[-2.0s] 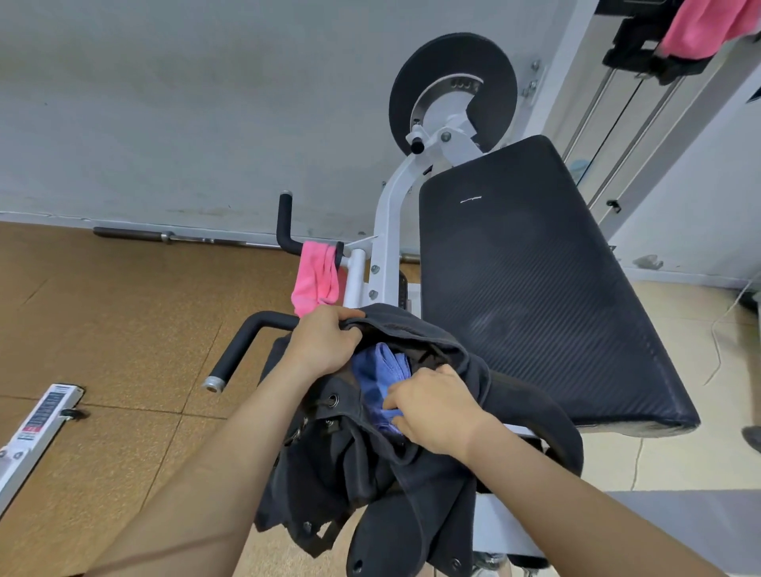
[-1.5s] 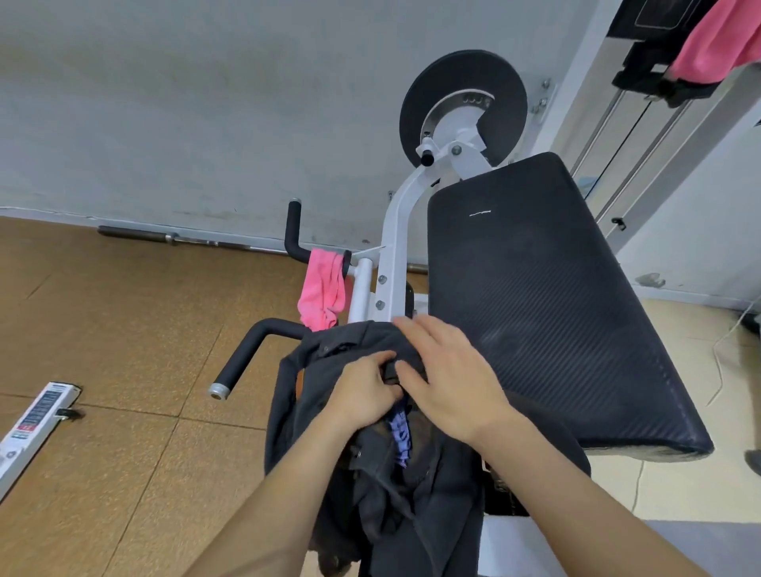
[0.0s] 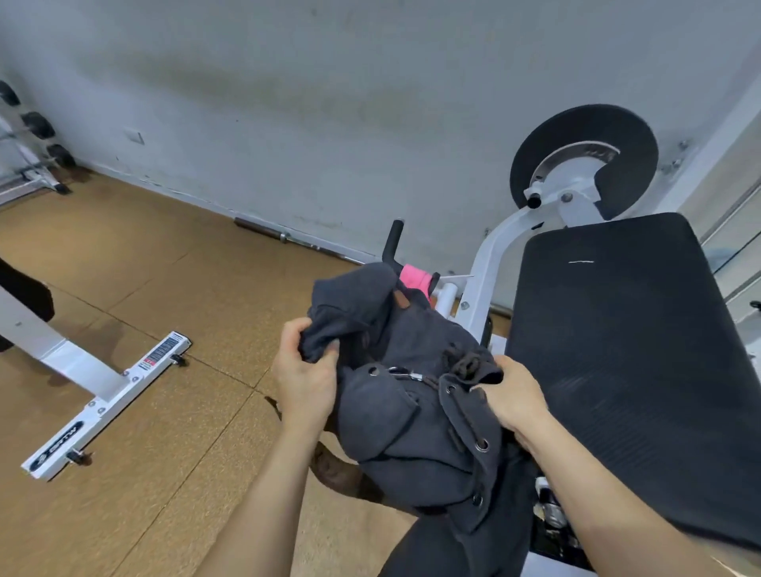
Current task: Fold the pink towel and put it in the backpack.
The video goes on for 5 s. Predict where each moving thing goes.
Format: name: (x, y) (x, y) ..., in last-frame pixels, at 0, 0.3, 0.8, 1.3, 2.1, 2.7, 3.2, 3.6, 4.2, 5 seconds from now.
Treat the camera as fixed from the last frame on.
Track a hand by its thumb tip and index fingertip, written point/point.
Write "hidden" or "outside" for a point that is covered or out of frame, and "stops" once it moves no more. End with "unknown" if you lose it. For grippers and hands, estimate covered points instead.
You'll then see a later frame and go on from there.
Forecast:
black canvas backpack: (404, 399) (383, 412) (380, 410) (392, 403) (389, 382) stops
pink towel: (415, 280) (415, 280) (415, 280) (415, 280) (412, 269) (418, 234) (487, 244) outside outside (715, 317)
left hand: (335, 339)/(322, 327) (277, 395)/(277, 399) (452, 416)/(438, 384) (428, 404)/(413, 362) (419, 304)/(418, 299) (415, 230)/(417, 218) (483, 126)/(499, 117) (720, 153)/(744, 154) (655, 265)/(659, 270) (575, 351)/(587, 356)
right hand: (473, 388)/(468, 373) (445, 405)/(456, 398) (502, 414)/(493, 401) (525, 391)/(523, 388) (427, 317)/(426, 294) (438, 298)/(459, 286) (485, 181)/(472, 184) outside outside outside

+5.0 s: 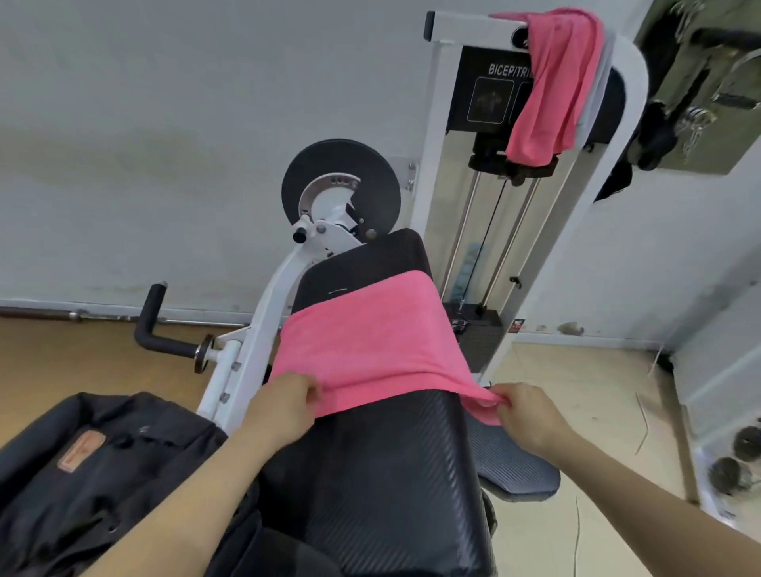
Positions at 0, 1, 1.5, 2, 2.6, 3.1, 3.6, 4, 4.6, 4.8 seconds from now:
pink towel: (375, 345) (420, 365) (471, 349) (448, 348) (493, 363) (411, 384) (398, 366) (453, 390) (407, 399) (402, 395)
left hand: (305, 401)/(320, 401) (489, 447)/(490, 454) (574, 389)/(535, 354) (564, 365)/(558, 386) (581, 374)/(589, 383) (318, 424)/(316, 422) (465, 423)/(455, 408) (539, 440)/(528, 436) (424, 433)/(438, 423) (423, 435)/(442, 407)
right hand: (493, 406)/(490, 420) (489, 397)/(471, 399) (545, 339)/(534, 316) (517, 370)/(505, 362) (580, 314)/(560, 289) (384, 312)/(371, 270) (446, 343)/(449, 351) (504, 357)/(505, 348) (394, 339)/(385, 345) (413, 310)/(404, 319)

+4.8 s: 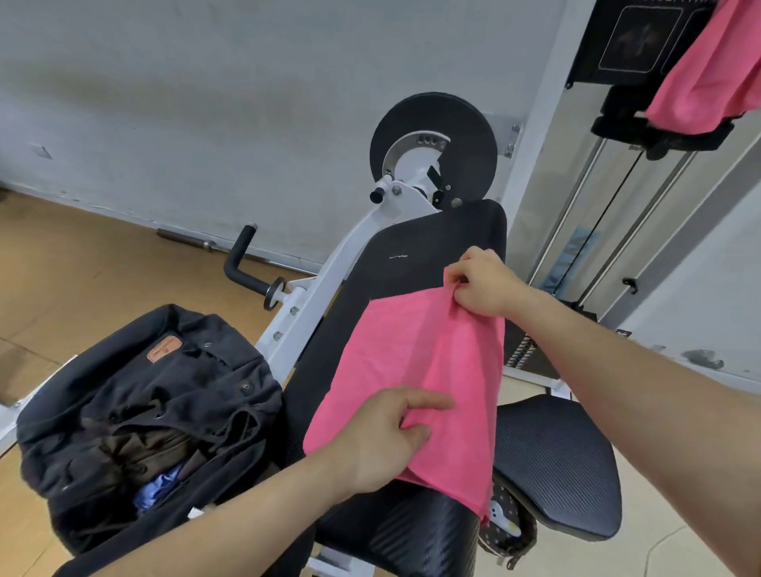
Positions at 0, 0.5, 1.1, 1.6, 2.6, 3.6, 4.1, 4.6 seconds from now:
pink towel: (416, 375) (443, 353) (420, 392) (422, 400) (410, 360) (340, 318) (423, 218) (427, 343)
left hand: (425, 423)/(456, 400) (372, 369)/(408, 317) (343, 423)/(328, 420) (348, 396)/(335, 415) (291, 302)/(262, 334) (155, 89)/(136, 189) (270, 146)/(270, 120) (304, 406)/(322, 405)
right hand: (462, 288)/(448, 296) (448, 172)/(435, 167) (385, 311)/(379, 293) (361, 345)/(344, 356) (394, 281)/(385, 271) (537, 153)/(544, 152) (579, 118)/(574, 109) (518, 431)/(514, 424)

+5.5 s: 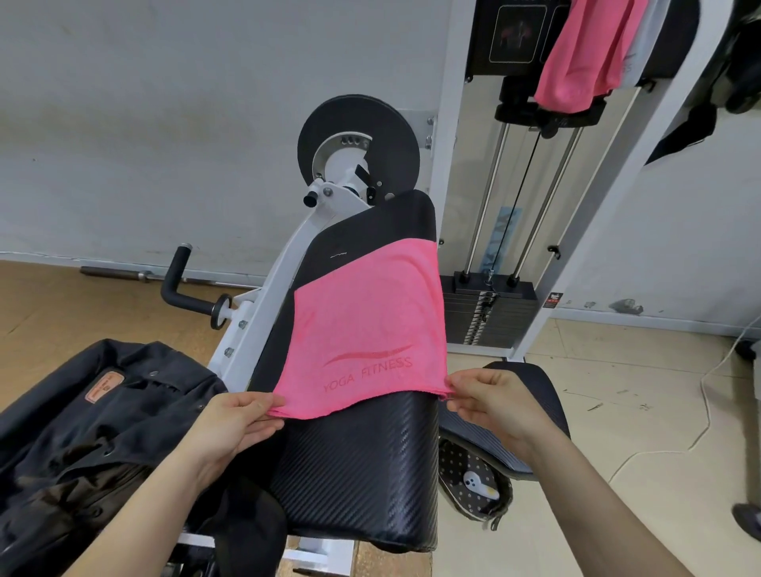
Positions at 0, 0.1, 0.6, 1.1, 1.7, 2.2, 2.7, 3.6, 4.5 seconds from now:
pink towel: (369, 333) (368, 333) (370, 331) (370, 340) (375, 375) (365, 368) (369, 356) (356, 266) (365, 354)
left hand: (271, 398)/(284, 401) (272, 399)/(284, 400) (269, 407)/(272, 393) (267, 417)/(277, 408) (271, 473)/(275, 469) (250, 361)/(261, 358) (283, 340)/(283, 353) (245, 316)/(243, 306) (255, 378)/(257, 372)
right hand: (449, 379)/(443, 382) (443, 380)/(443, 381) (444, 389)/(450, 385) (465, 391)/(470, 389) (487, 455)/(485, 448) (465, 329)/(466, 332) (439, 305)/(446, 312) (469, 265)/(454, 253) (455, 332)/(466, 337)

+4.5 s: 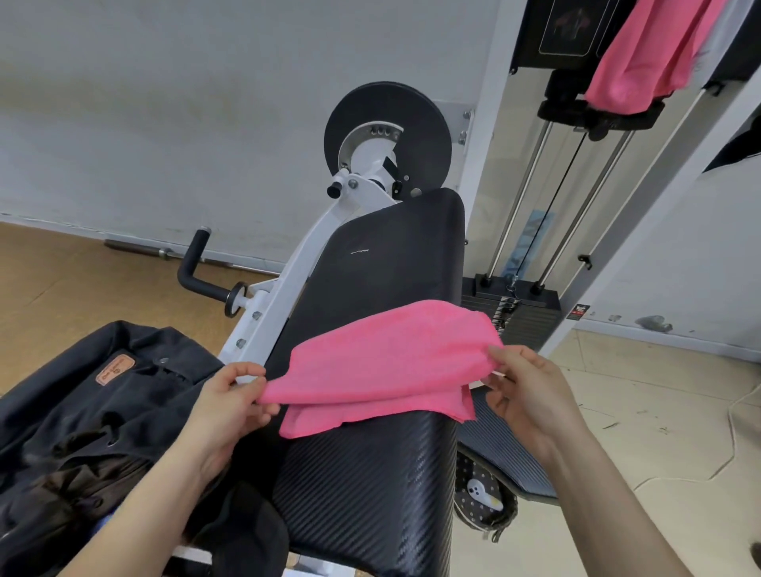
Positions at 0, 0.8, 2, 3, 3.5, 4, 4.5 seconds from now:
pink towel: (383, 366) (385, 373) (368, 372) (406, 367) (407, 347) (431, 368) (397, 391)
left hand: (265, 380)/(268, 374) (309, 348)/(305, 334) (302, 375)/(276, 361) (399, 347)/(406, 292) (429, 414)/(429, 354) (373, 397)/(400, 364) (373, 454)/(383, 401)
right hand: (484, 352)/(496, 360) (456, 318)/(453, 325) (455, 315)/(458, 286) (423, 329)/(420, 338) (429, 323)/(439, 334) (421, 336)/(421, 308) (417, 441)/(386, 393)

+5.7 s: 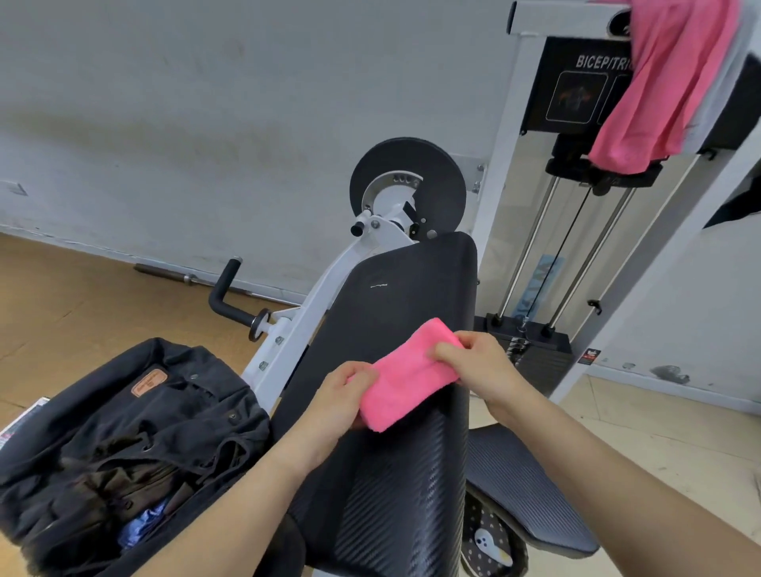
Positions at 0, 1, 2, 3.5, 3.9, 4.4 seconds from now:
black canvas backpack: (137, 452) (107, 505) (138, 500) (171, 508) (141, 502) (167, 416)
pink towel: (410, 375) (68, 458) (188, 427) (234, 470) hidden hidden
left hand: (377, 370)/(384, 372) (112, 519)/(77, 471) (137, 448)/(142, 414) (92, 527)/(90, 567) (38, 518)/(51, 467) (82, 347)/(69, 321)
right hand: (425, 351)/(435, 357) (87, 467)/(53, 448) (200, 417)/(213, 402) (248, 441)/(246, 444) (255, 440)/(246, 445) (270, 443)/(259, 414)

